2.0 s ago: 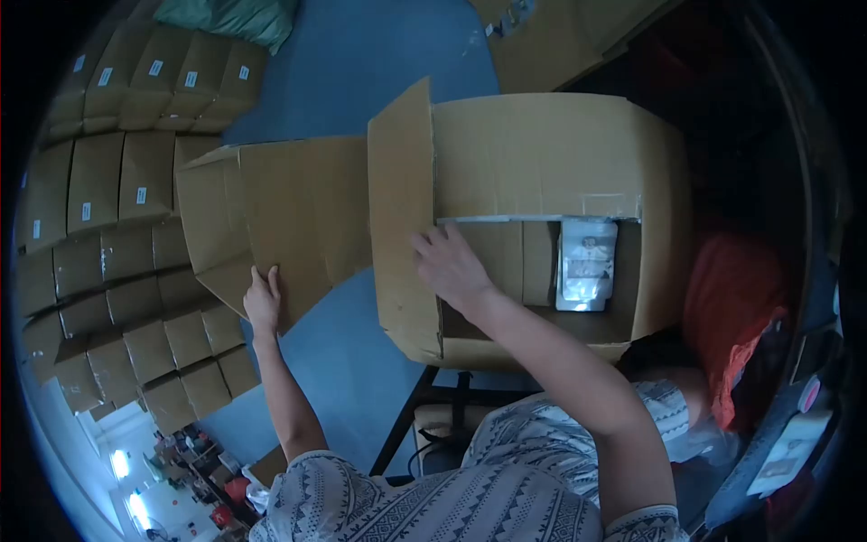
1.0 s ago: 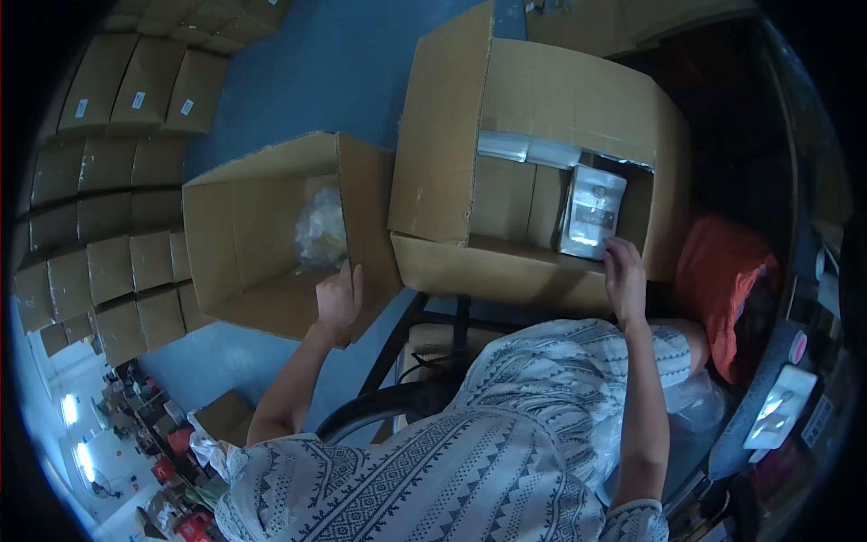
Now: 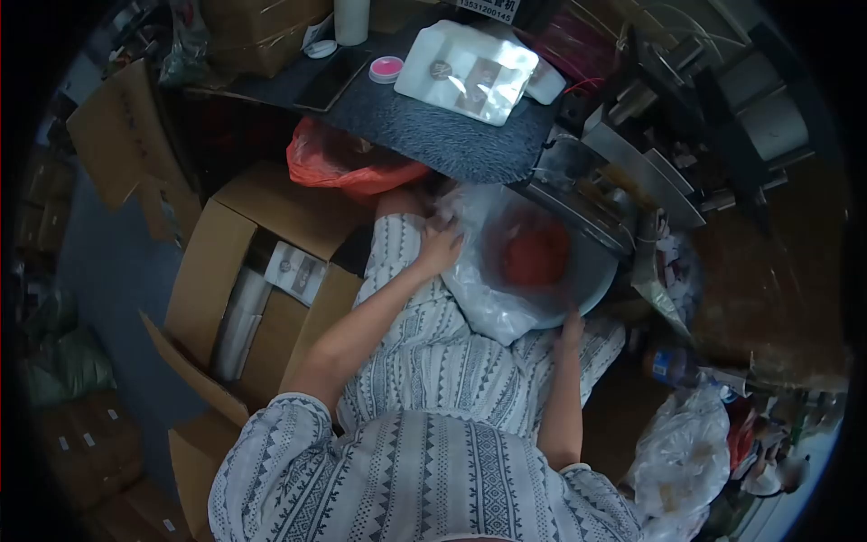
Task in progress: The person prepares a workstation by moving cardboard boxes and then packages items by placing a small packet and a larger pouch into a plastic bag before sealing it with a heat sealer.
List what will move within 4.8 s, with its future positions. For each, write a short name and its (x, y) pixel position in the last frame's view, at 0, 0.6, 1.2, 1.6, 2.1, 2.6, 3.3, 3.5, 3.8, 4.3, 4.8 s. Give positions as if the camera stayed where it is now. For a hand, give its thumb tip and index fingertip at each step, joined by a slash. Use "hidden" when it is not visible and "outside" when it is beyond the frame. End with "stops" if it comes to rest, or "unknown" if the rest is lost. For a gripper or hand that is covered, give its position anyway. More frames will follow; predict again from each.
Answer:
large clear plastic bag: (485, 260) (475, 265) (484, 238) (467, 248) (477, 247) (481, 242) (520, 250) (479, 272) (511, 260) (502, 275) (501, 275)
left hand: (459, 240)/(455, 222) (427, 206)/(420, 207) (443, 228)/(441, 238) (409, 201)/(413, 213) (454, 234)/(459, 240) (466, 235)/(464, 251) (446, 201)/(453, 227) (404, 220)/(414, 236) (427, 220)/(435, 221) (421, 288)/(407, 247) (442, 311)/(428, 281)
right hand: (568, 303)/(567, 301) (538, 330)/(537, 322) (468, 252)/(476, 245) (481, 242)/(481, 242) (494, 245)/(494, 247) (480, 252)/(485, 250) (485, 287)/(487, 271) (530, 233)/(533, 230) (495, 276)/(489, 264) (530, 336)/(529, 319) (528, 343)/(529, 327)

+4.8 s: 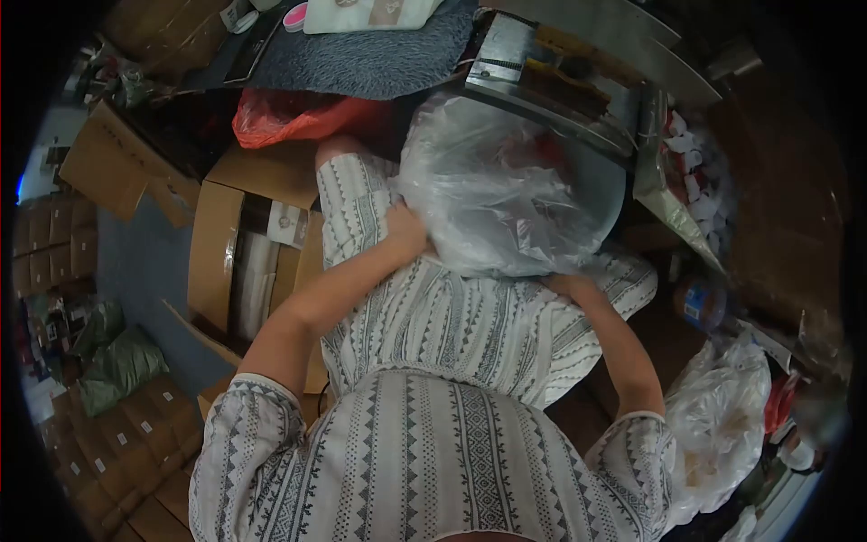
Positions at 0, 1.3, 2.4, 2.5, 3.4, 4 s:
large clear plastic bag: (494, 196) (502, 185) (481, 147) (504, 134) stops
pale blue plastic basin: (549, 190) (527, 188) (523, 182) stops
clear printed pouch: hidden hidden outside outside (384, 61) (458, 106)
left hand: (430, 243)/(413, 212) (450, 110)/(437, 102) (323, 4)/(341, 4) outside (399, 117)/(397, 71) (438, 136)/(448, 118)
right hand: (529, 274)/(533, 254) (609, 165)/(614, 151) (511, 241)/(504, 222) (506, 236)/(496, 208) (683, 187)/(687, 177) (586, 130)/(592, 99)

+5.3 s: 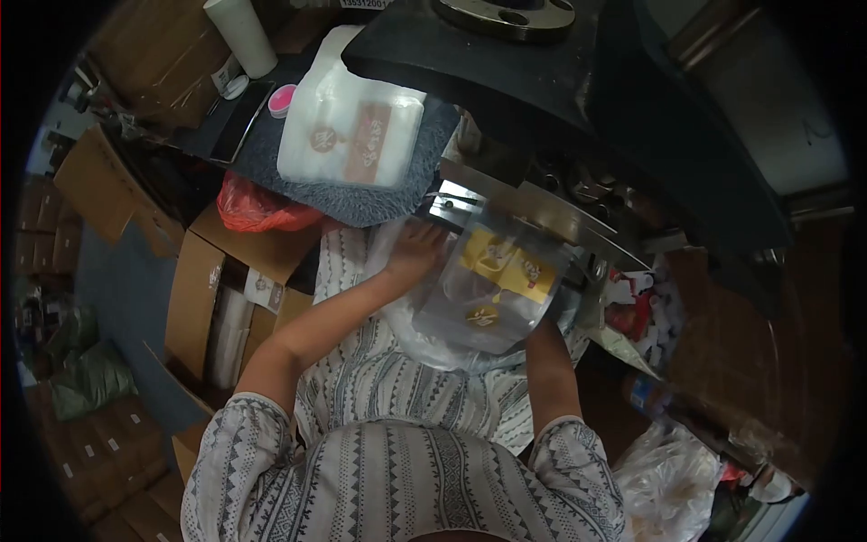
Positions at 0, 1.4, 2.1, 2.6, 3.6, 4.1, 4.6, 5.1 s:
clear printed pouch: (348, 135) (359, 216) (487, 297) (492, 288) hidden hidden hidden hidden
clear printed pouch: hidden (366, 155) (366, 155) (373, 175) (489, 286) (496, 280) (496, 280) hidden
clear printed pouch: hidden hidden hidden hidden (348, 139) (367, 168) (390, 259) (495, 289)
white plastic spout: hidden (612, 300) (533, 227) hidden hidden hidden hidden hidden
left hand: (431, 258)/(441, 235) (352, 253)/(366, 228) (485, 284)/(483, 287) (389, 216)/(382, 181) (490, 259)/(487, 267) (384, 223)/(383, 190) (381, 268)/(391, 252) (502, 247)/(502, 254)
right hand: (503, 286)/(502, 271) (610, 321)/(615, 300) (577, 296)/(583, 264) (640, 300)/(649, 296) (578, 297)/(589, 270) (635, 300)/(638, 289) (530, 300)/(515, 284) (591, 309)/(601, 277)

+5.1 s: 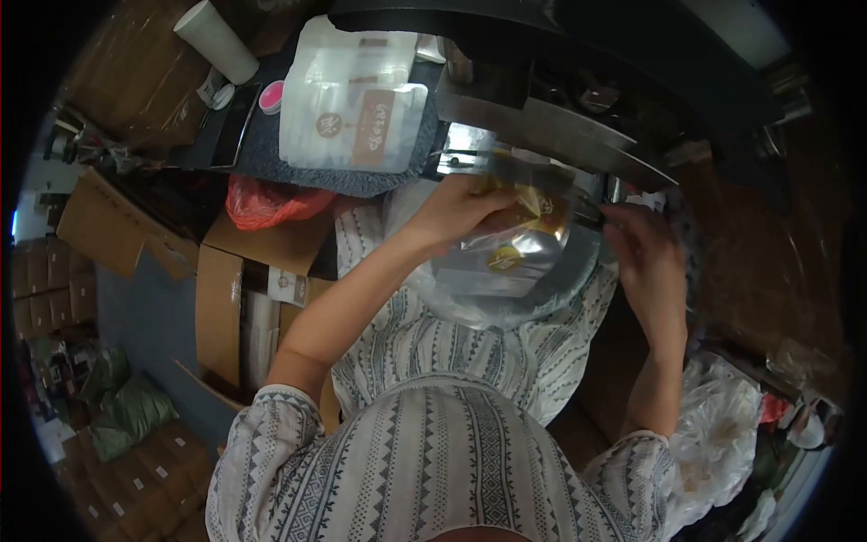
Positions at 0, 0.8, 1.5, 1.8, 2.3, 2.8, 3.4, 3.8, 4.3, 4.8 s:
clear printed pouch: (355, 127) (381, 198) (510, 226) (512, 227) (512, 227) hidden hidden hidden hidden hidden
clear printed pouch: hidden (364, 129) (364, 129) (367, 132) (392, 213) (505, 225) (508, 228) hidden hidden hidden
clear printed pouch: hidden hidden hidden hidden (366, 131) (366, 131) (364, 200) (480, 250) (516, 233) (515, 228)
clear printed pouch: hidden hidden hidden hidden hidden hidden (343, 114) (343, 114) (343, 114) (365, 195)
white plastic spout: hidden hidden hidden hidden hidden hidden (609, 232) (525, 234) hidden hidden
left hand: (512, 191)/(514, 200) (380, 218)/(387, 202) (508, 195)/(507, 207) (405, 179)/(394, 149) (396, 236)/(405, 220) (507, 189)/(506, 207) (370, 224)/(369, 203) (472, 265)/(474, 253) (486, 184)/(477, 181) (363, 213)/(369, 195)
right hand: (610, 239)/(615, 206) (526, 230)/(524, 203) (615, 232)/(621, 207) (641, 224)/(643, 206) (505, 227)/(531, 204) (643, 218)/(656, 206) (613, 246)/(617, 223) (532, 248)/(539, 229) (644, 241)/(646, 235) (572, 253)/(570, 230)

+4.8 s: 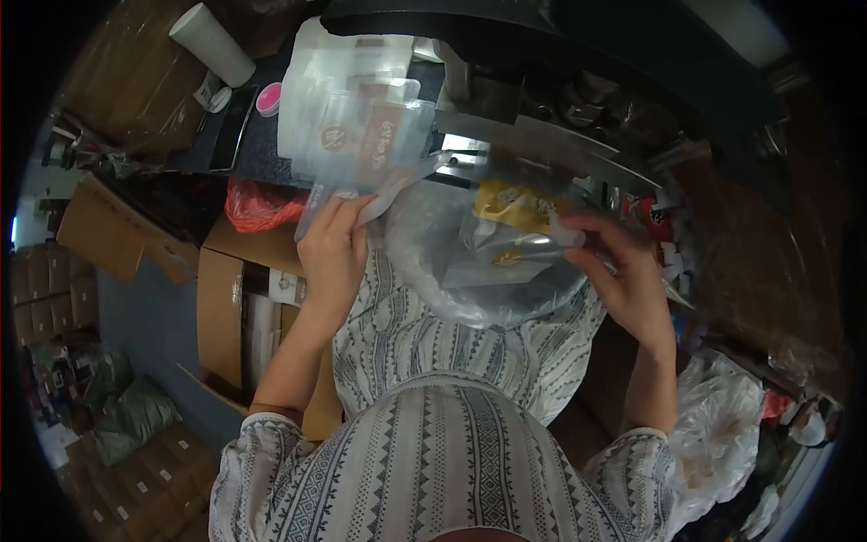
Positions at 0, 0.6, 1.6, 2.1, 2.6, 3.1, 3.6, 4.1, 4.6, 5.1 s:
clear printed pouch: (363, 196) (485, 260) (510, 237) hidden hidden hidden hidden hidden hidden hidden
clear printed pouch: (366, 140) (366, 140) (407, 216) (517, 235) (506, 234) (506, 234) hidden hidden hidden hidden
clear printed pouch: hidden hidden (365, 139) (365, 139) (349, 134) (354, 183) (486, 248) (513, 232) (513, 232) hidden
clear printed pouch: hidden hidden hidden hidden hidden (343, 120) (343, 120) (343, 120) (378, 202) (504, 254)
white plastic spout: (569, 237) (525, 189) (533, 171) hidden hidden hidden hidden hidden hidden hidden
white plastic spout: hidden hidden hidden hidden hidden (656, 239) (535, 229) hidden hidden hidden
white plastic spout: hidden hidden hidden hidden hidden hidden hidden hidden (569, 224) (535, 174)
left hand: (361, 214)/(367, 197) (485, 244)/(483, 249) (415, 248)/(418, 239) (502, 199)/(503, 214) (370, 148)/(339, 115) (363, 205)/(366, 187) (486, 268)/(483, 256) (434, 158)/(426, 149) (386, 225)/(391, 210) (506, 228)/(502, 233)
right hand: (573, 253)/(570, 229) (569, 218)/(565, 193) (524, 250)/(509, 219) (662, 241)/(676, 222) (650, 245)/(647, 230) (652, 241)/(658, 225) (533, 252)/(530, 208) (646, 230)/(654, 214) (576, 239)/(584, 221) (579, 214)/(592, 185)

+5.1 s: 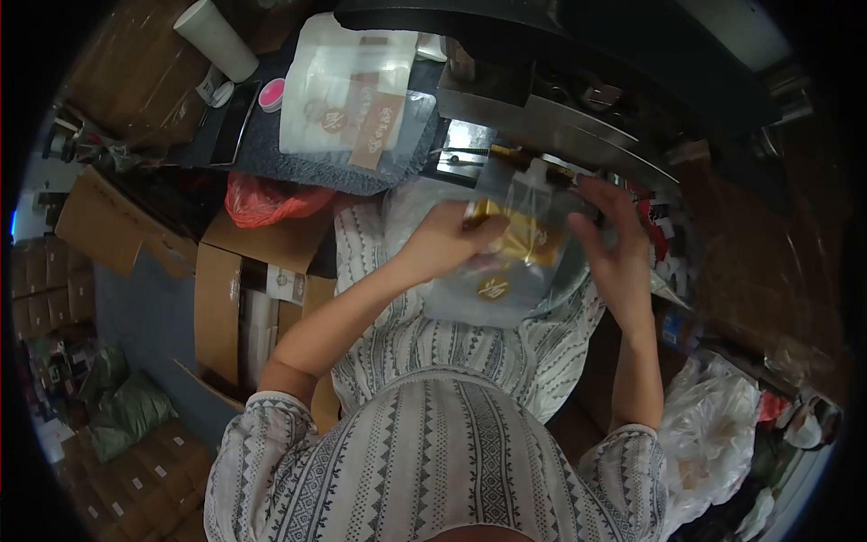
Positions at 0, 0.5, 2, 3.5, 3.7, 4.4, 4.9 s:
clear printed pouch: (366, 127) (366, 121) (430, 221) (500, 239) (500, 239) (500, 239) hidden
clear printed pouch: hidden hidden (343, 112) (343, 112) (346, 116) (374, 204) (496, 258)
white plastic spout: hidden hidden (538, 227) (511, 211) hidden hidden hidden
white plastic spout: hidden hidden hidden hidden hidden (578, 240) (537, 212)
left hand: (505, 227)/(502, 231) (409, 138)/(417, 143) (421, 242)/(422, 229) (372, 98)/(349, 67) (348, 96)/(339, 74) (380, 218)/(382, 206) (477, 259)/(477, 250)
right hand: (578, 213)/(592, 185) (658, 231)/(667, 212) (546, 248)/(552, 222) (647, 232)/(653, 229) (648, 237)/(651, 228) (582, 251)/(587, 226) (549, 236)/(552, 207)

